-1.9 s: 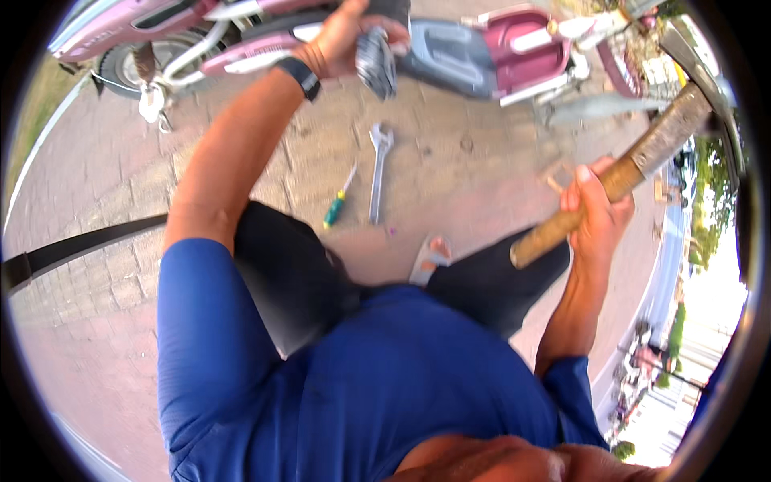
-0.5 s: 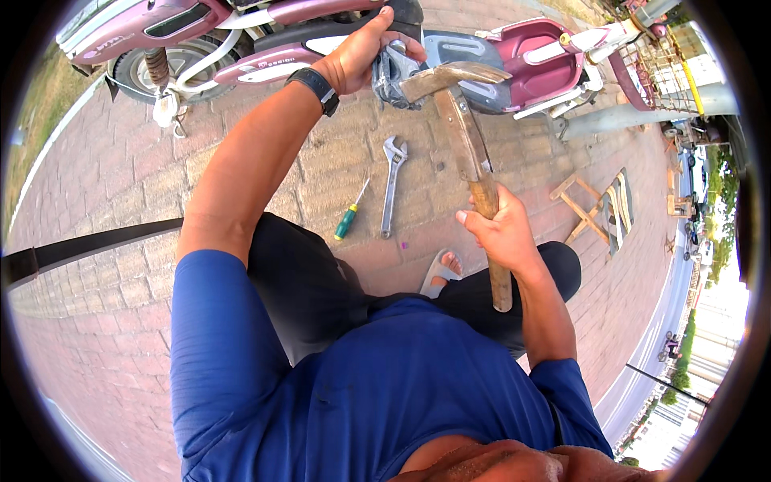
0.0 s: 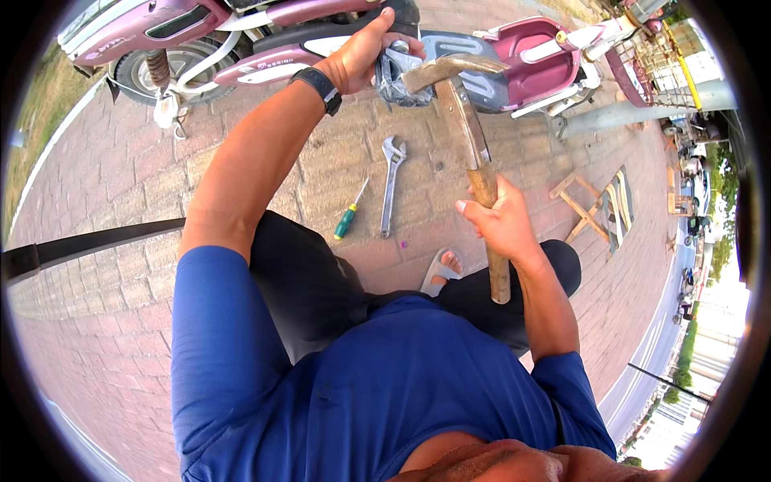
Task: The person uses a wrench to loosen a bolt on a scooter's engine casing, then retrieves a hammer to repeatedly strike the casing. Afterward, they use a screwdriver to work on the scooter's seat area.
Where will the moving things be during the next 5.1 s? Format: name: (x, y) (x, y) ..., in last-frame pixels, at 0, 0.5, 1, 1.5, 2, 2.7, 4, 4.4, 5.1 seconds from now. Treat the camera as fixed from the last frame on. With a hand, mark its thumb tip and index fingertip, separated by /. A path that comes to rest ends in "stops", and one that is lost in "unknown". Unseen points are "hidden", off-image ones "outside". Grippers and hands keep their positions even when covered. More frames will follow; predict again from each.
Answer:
wooden-handled hammer: (473, 153) (465, 170) (456, 187) (506, 149) (489, 146) (485, 149) (499, 155) (522, 149) (484, 174)
grey and silver scooter pedal: (401, 75) (409, 78) (315, 125) (343, 87) (393, 84) (395, 85) (432, 87) (436, 88) (423, 80)
left hand: (386, 11)/(424, 50) (382, 2)/(430, 52) outside/(418, 45) (371, 33)/(369, 43) (394, 61)/(392, 59) (398, 40)/(413, 49) (416, 35)/(429, 62) (413, 35)/(433, 60) (408, 28)/(395, 58)
right hand: (461, 202)/(471, 189) (675, 212)/(675, 173) (463, 247)/(464, 226) (496, 194)/(499, 183) (482, 195)/(483, 184) (479, 196)/(482, 178) (489, 209)/(489, 189) (492, 210)/(499, 183) (474, 234)/(476, 206)

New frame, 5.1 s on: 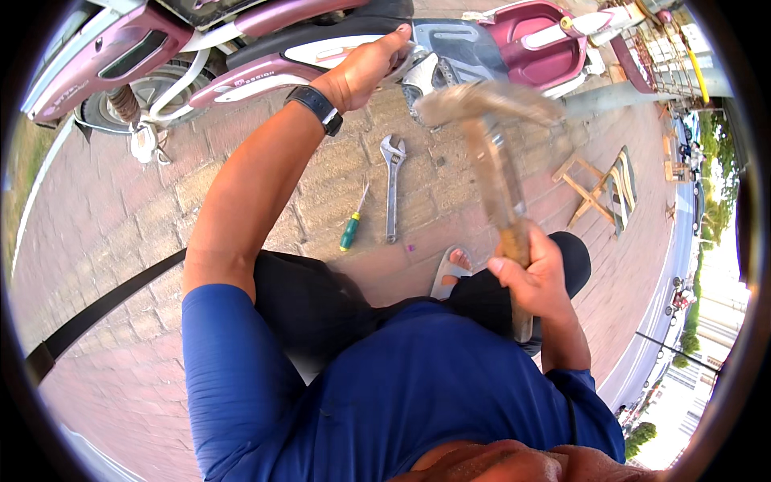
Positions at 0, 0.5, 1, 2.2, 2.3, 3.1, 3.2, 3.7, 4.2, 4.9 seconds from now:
wooden-handled hammer: (502, 193) (505, 183) (504, 179) (495, 178) (496, 177) (494, 177) (493, 177) (724, 294) (586, 206) (518, 169)
grey and silver scooter pedal: (428, 84) (418, 88) (413, 89) (412, 88) (415, 89) (413, 87) (411, 86) (423, 86) (354, 90) (412, 89)
left hand: (407, 24)/(394, 61) (419, 36)/(431, 64) (409, 44)/(425, 58) (403, 35)/(420, 49) (402, 35)/(419, 50) (398, 28)/(426, 52) (395, 27)/(424, 52) (384, 14)/(430, 51) (334, 13)/(399, 55) (421, 48)/(426, 58)
right hand: (495, 259)/(495, 226) (495, 239)/(496, 212) (495, 241)/(495, 211) (489, 236)/(489, 206) (488, 236)/(487, 207) (486, 232)/(486, 204) (485, 232)/(485, 204) (722, 264)/(738, 222) (556, 219)/(559, 215) (503, 225)/(509, 203)

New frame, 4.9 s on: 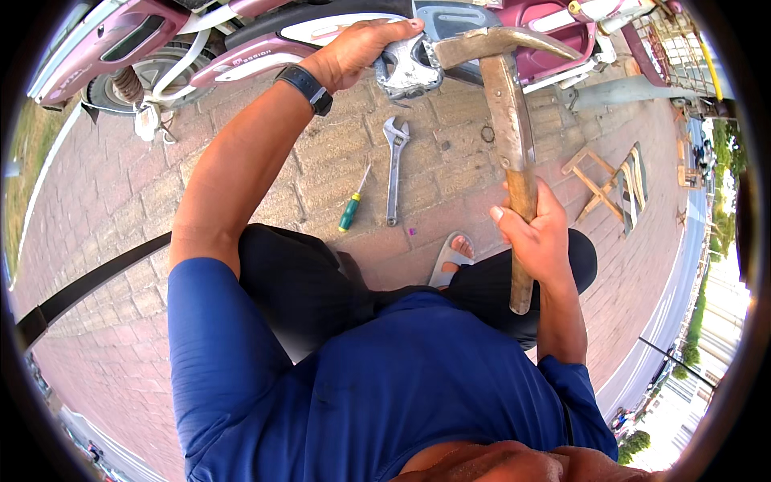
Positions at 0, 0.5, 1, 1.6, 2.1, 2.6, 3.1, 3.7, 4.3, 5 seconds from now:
wooden-handled hammer: (517, 151) (499, 145) (486, 154) (674, 195) (609, 196) (505, 162) (503, 160) (503, 149) (505, 81) (460, 49)
left hand: (417, 26)/(424, 37) (395, 1)/(416, 26) outside/(420, 30) outside/(419, 25) outside/(413, 30) (407, 13)/(422, 30) outside/(425, 33) (391, 46)/(403, 57) (386, 60)/(401, 70) (402, 58)/(408, 70)
right hand: (499, 209)/(507, 186) (490, 207)/(498, 186) (475, 207)/(482, 183) (561, 258)/(574, 243) (567, 216)/(578, 203) (490, 205)/(500, 185) (494, 216)/(498, 179) (498, 212)/(492, 176) (492, 122)/(485, 113) (441, 99)/(448, 83)

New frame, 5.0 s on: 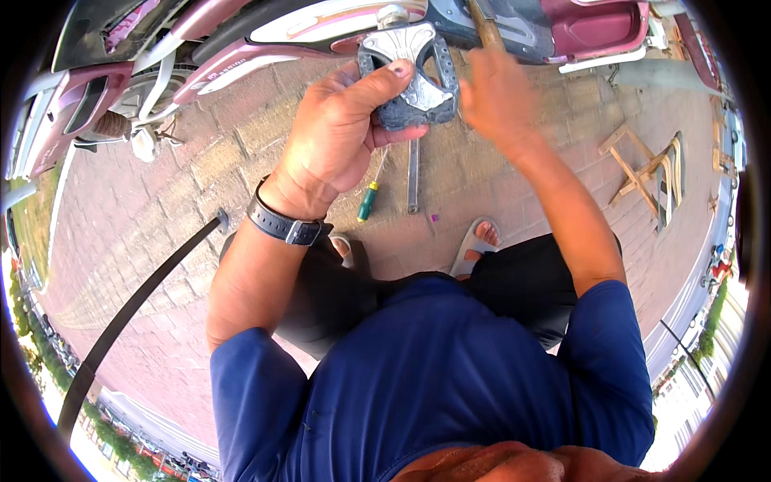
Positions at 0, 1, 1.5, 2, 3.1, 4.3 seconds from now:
wooden-handled hammer: (485, 30) (503, 70) stops
grey and silver scooter pedal: (408, 76) (402, 77) (398, 75) (388, 77) (367, 77) (395, 75)
left hand: (401, 62)/(415, 70) (395, 61)/(410, 68) (388, 61)/(406, 68) (372, 63)/(391, 66) (340, 65)/(362, 66) (380, 63)/(396, 69)
right hand: (464, 82)/(473, 63) (429, 178)/(440, 151) (429, 175)/(437, 149) (581, 364)/(567, 349) (559, 425)/(553, 418) (716, 138)/(700, 98)

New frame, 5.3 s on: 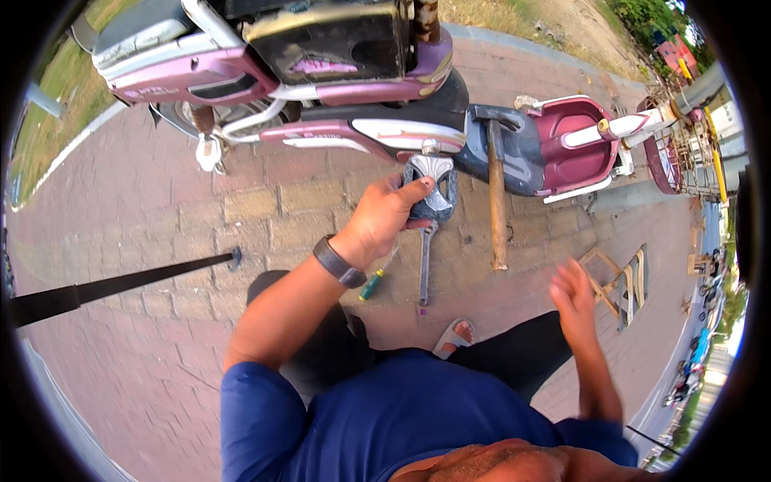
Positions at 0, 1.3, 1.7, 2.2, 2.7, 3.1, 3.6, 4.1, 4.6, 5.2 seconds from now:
wooden-handled hammer: (496, 181) (519, 181) (550, 239) (501, 247) (507, 243) (508, 231) (505, 229) (511, 236) (535, 251) (524, 254)
grey and silver scooter pedal: (429, 186) (440, 184) (440, 181) (423, 178) (418, 183) (419, 187) (423, 186) (427, 184) (407, 178) (436, 182)
left hand: (428, 178)/(432, 184) (429, 181)/(441, 185) (407, 142)/(465, 163) (394, 141)/(445, 156) (414, 172)/(428, 177) (416, 177)/(429, 184) (410, 159)/(434, 172) (415, 169)/(426, 174) (389, 163)/(404, 164) (423, 171)/(430, 172)
right hand: (555, 291)/(571, 262) (501, 202)/(502, 196) (513, 278)/(515, 242) (490, 266)/(499, 242) (490, 268)/(491, 248) (494, 269)/(492, 245) (493, 265)/(490, 243) (497, 264)/(494, 247) (512, 259)/(507, 257) (502, 268)/(500, 263)

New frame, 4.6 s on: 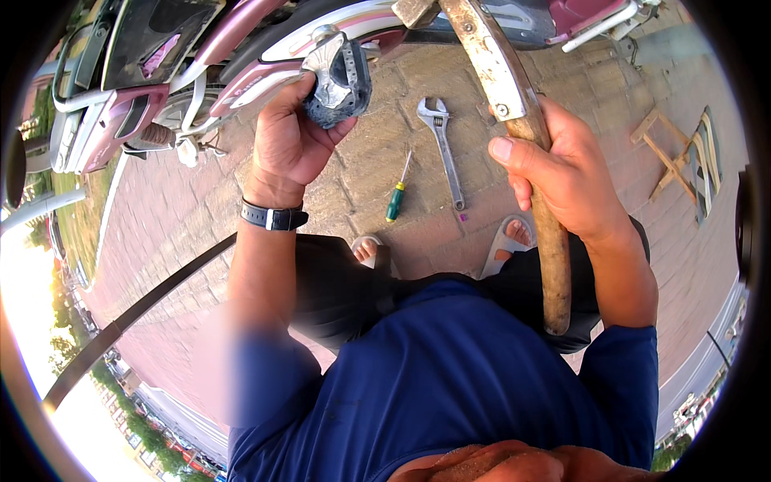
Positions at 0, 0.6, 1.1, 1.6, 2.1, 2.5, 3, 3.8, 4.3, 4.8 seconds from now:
wooden-handled hammer: (518, 120) (507, 126) (495, 116) (481, 132) (475, 154) (481, 171) (459, 170) (497, 184) (474, 184) (472, 181)
grey and silver scooter pedal: (336, 80) (367, 69) (357, 72) (365, 70) (382, 63) (390, 56) (401, 50) (392, 49) (397, 51) (392, 54)
left hand: (303, 75)/(326, 66) (337, 64)/(356, 61) (316, 55)/(350, 50) (311, 5)/(362, 7) (349, 2)/(392, 14) outside/(402, 15) outside outside/(406, 11) outside/(409, 7) outside/(405, 11)
right hand: (499, 142)/(501, 138) (491, 158)/(494, 150) (480, 157)/(485, 144) (468, 174)/(472, 147) (454, 196)/(466, 165) (465, 220)/(477, 164) (441, 220)/(457, 177) (483, 232)/(491, 190) (455, 239)/(468, 194) (451, 232)/(464, 206)

